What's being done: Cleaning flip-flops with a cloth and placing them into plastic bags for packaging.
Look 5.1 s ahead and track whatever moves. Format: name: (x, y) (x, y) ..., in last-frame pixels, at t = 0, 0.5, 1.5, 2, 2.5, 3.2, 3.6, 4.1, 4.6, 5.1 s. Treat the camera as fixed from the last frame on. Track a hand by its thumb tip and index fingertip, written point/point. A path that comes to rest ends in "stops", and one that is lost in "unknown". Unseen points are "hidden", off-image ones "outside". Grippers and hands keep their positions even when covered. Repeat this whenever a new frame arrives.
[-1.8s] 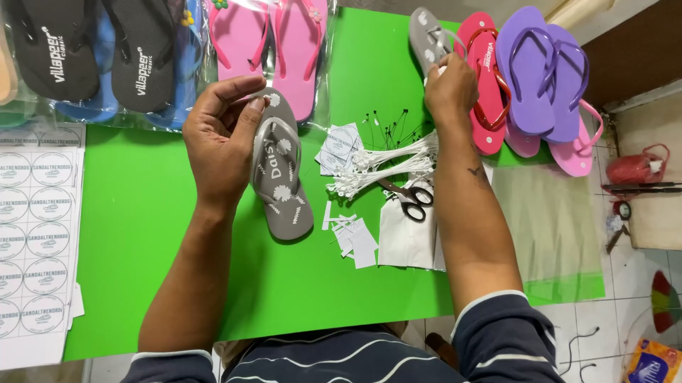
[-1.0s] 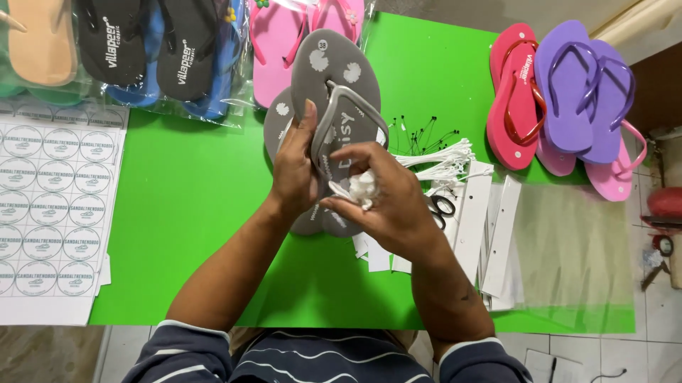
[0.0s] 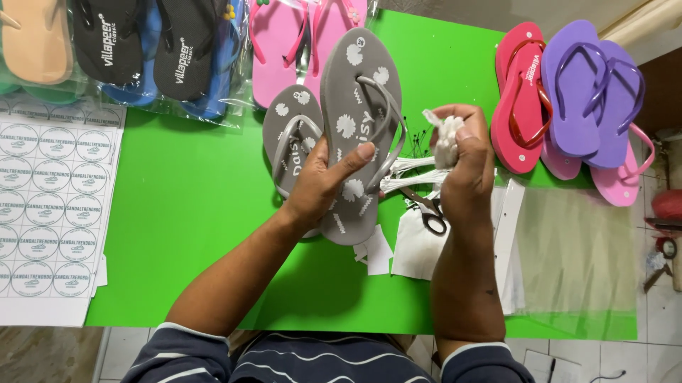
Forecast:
gray Daisy flip-flop (right foot): (358, 136) (373, 155) (382, 166) (380, 171) (393, 177) (389, 156) (365, 143) (367, 157) (372, 158) (368, 151)
crumpled white cloth: (447, 138) (390, 124) (410, 121) (382, 160) (456, 108) (413, 139) (389, 151) (414, 119) (411, 124) (413, 127)
left hand: (370, 149)/(367, 126) (388, 179)/(381, 149) (395, 202)/(394, 153) (389, 198)/(392, 185) (405, 211)/(403, 154) (413, 204)/(399, 156) (377, 193)/(381, 144) (360, 195)/(364, 159) (374, 209)/(385, 164) (370, 200)/(380, 161)
right hand: (460, 132)/(437, 117) (389, 127)/(413, 115) (405, 130)/(420, 119) (387, 159)/(393, 150) (451, 116)/(463, 106) (399, 153)/(408, 142) (389, 162)/(399, 144) (408, 123)/(425, 115) (398, 130)/(415, 120) (401, 134)/(420, 127)

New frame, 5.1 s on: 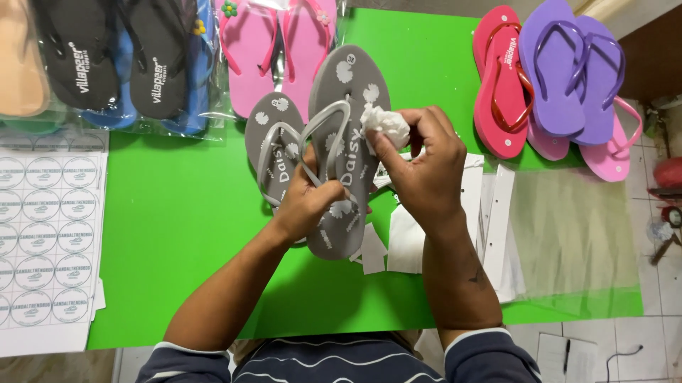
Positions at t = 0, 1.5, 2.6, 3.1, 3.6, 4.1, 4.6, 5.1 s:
gray Daisy flip-flop (right foot): (344, 152) (331, 138) (325, 133) (281, 114) (265, 106) (256, 110) (254, 113) (275, 117)
crumpled white cloth: (386, 124) (362, 135) (346, 149) (308, 180) (316, 185) (328, 163) (336, 152) (324, 171)
left hand: (351, 201)/(357, 161) (333, 185)/(337, 152) (318, 147)/(335, 115) (248, 131)/(263, 103) (219, 143)/(230, 111) (221, 147)/(226, 118) (214, 139)/(251, 107) (250, 123)/(269, 87)
right hand: (375, 132)/(392, 124) (349, 144)/(371, 136) (334, 151)/(353, 144) (301, 186)/(311, 173) (310, 196)/(320, 177) (326, 166)/(336, 157) (325, 156)/(341, 149) (316, 176)/(320, 128)

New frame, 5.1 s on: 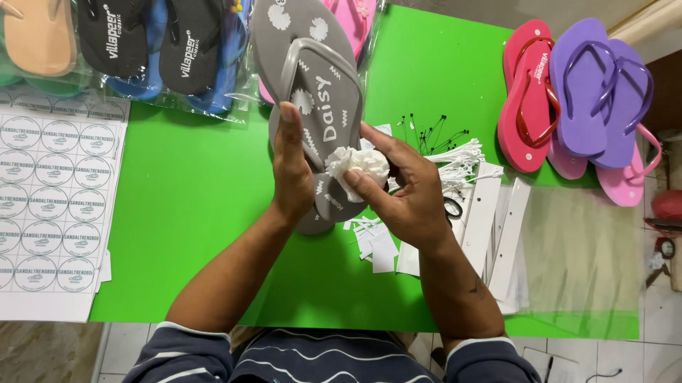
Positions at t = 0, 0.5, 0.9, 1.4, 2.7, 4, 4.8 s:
gray Daisy flip-flop (right foot): (317, 106) (330, 109) (364, 139) (399, 182) (392, 176) (416, 186) (464, 149)
crumpled white cloth: (359, 167) (385, 145) (402, 131) (484, 106) (471, 121) (474, 126) (474, 126)
left hand: (294, 110)/(312, 75) (343, 146)/(338, 118) (374, 183)/(378, 153) (421, 187)/(428, 148) (418, 201)/(417, 177) (414, 196)/(426, 203) (367, 143)/(365, 108)
right hand: (350, 172)/(361, 123) (377, 150)/(390, 134) (398, 129)/(412, 121) (475, 100)/(499, 98) (468, 111)/(494, 137) (456, 143)/(448, 142) (449, 199)/(470, 159)

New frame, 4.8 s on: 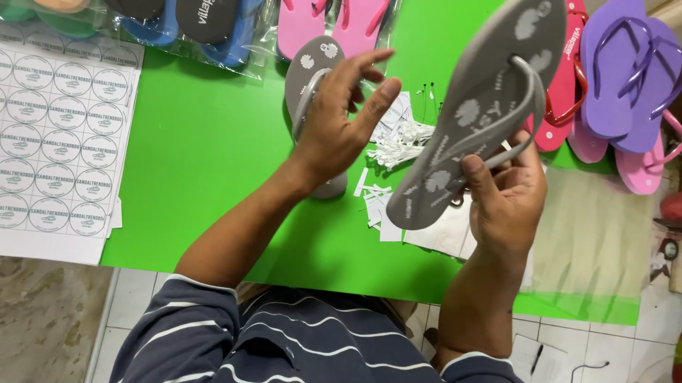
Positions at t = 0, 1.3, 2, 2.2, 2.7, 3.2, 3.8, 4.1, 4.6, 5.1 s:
gray Daisy flip-flop (left foot): (311, 112) (275, 183) (278, 184) (278, 183) (276, 184) (285, 184) (279, 178) stops
gray Daisy flip-flop (right foot): (487, 112) (335, 178) (334, 179) (334, 179) (331, 180) (336, 176) stops
thin black loop tag fastener: hidden hidden hidden hidden hidden hidden hidden hidden (442, 85) (492, 95)
left hand: (391, 88)/(390, 54) (275, 173)/(249, 135) (287, 198)/(275, 120) (288, 199)/(274, 118) (291, 199)/(276, 123) (297, 200)/(283, 127) (412, 105)/(402, 97) (435, 100)/(419, 95) (437, 89)/(426, 106) (493, 102)/(485, 103)
right hand: (470, 156)/(494, 117) (339, 196)/(379, 148) (333, 228)/(322, 132) (333, 226)/(323, 131) (337, 215)/(338, 135) (402, 257)/(420, 242) (420, 267)/(421, 262) (422, 263)/(423, 260) stops

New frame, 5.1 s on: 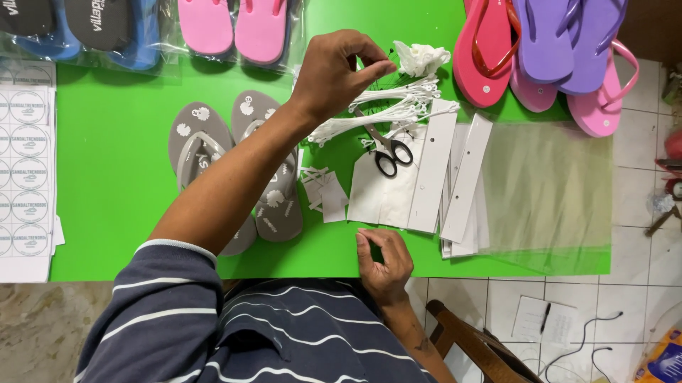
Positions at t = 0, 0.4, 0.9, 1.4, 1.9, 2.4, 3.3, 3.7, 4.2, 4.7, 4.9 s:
thin black loop tag fastener: (391, 57) (371, 79) (299, 198) (260, 166) (233, 160) (219, 162) (220, 147) (220, 148) (222, 148) (224, 152) (228, 155)
left hand: (395, 65)/(386, 67) (374, 91)/(377, 92) (298, 189)/(297, 183) (215, 172)/(201, 158) (221, 157)/(214, 158) (198, 162)/(195, 157) (219, 148)/(218, 144) (219, 149)/(219, 143) (220, 150)/(221, 144) (220, 151)/(226, 150) (222, 152)/(227, 153)
right hand: (359, 238)/(361, 235) (372, 239)/(369, 236) (304, 209)/(307, 203) (268, 168)/(269, 172) (247, 162)/(247, 166) (239, 161)/(243, 158) (223, 148)/(223, 142) (219, 150)/(222, 145) (226, 149)/(225, 146) (227, 151)/(225, 149) (230, 155)/(233, 153)

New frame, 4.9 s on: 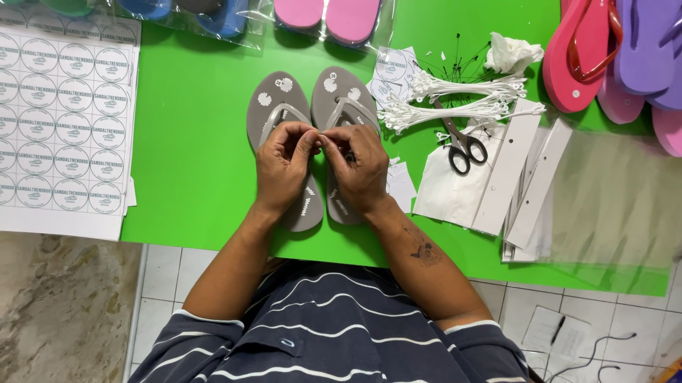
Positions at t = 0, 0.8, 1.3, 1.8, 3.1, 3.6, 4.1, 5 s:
gray Daisy flip-flop (left foot): (287, 151) (287, 151) (287, 151) (287, 151) (277, 164) (316, 11) outside outside
gray Daisy flip-flop (right foot): (345, 146) (345, 146) (345, 146) (345, 146) (336, 145) (386, 11) outside outside
clear plastic bag with white header: (597, 197) (597, 197) (597, 197) (597, 197) (597, 197) (597, 197) (597, 197) (618, 211)
left hand: (314, 131)/(316, 132) (314, 129)/(315, 133) (313, 126)/(315, 131) (317, 127)/(316, 131) (308, 147)/(302, 111) outside (379, 8)/outside (372, 156)/(373, 127)
right hand: (322, 135)/(325, 133) (323, 135)/(324, 136) (324, 133)/(325, 134) (324, 133)/(324, 136) (444, 222)/(441, 212) (424, 236)/(423, 226) (425, 231)/(427, 220) (569, 225)/(573, 214)

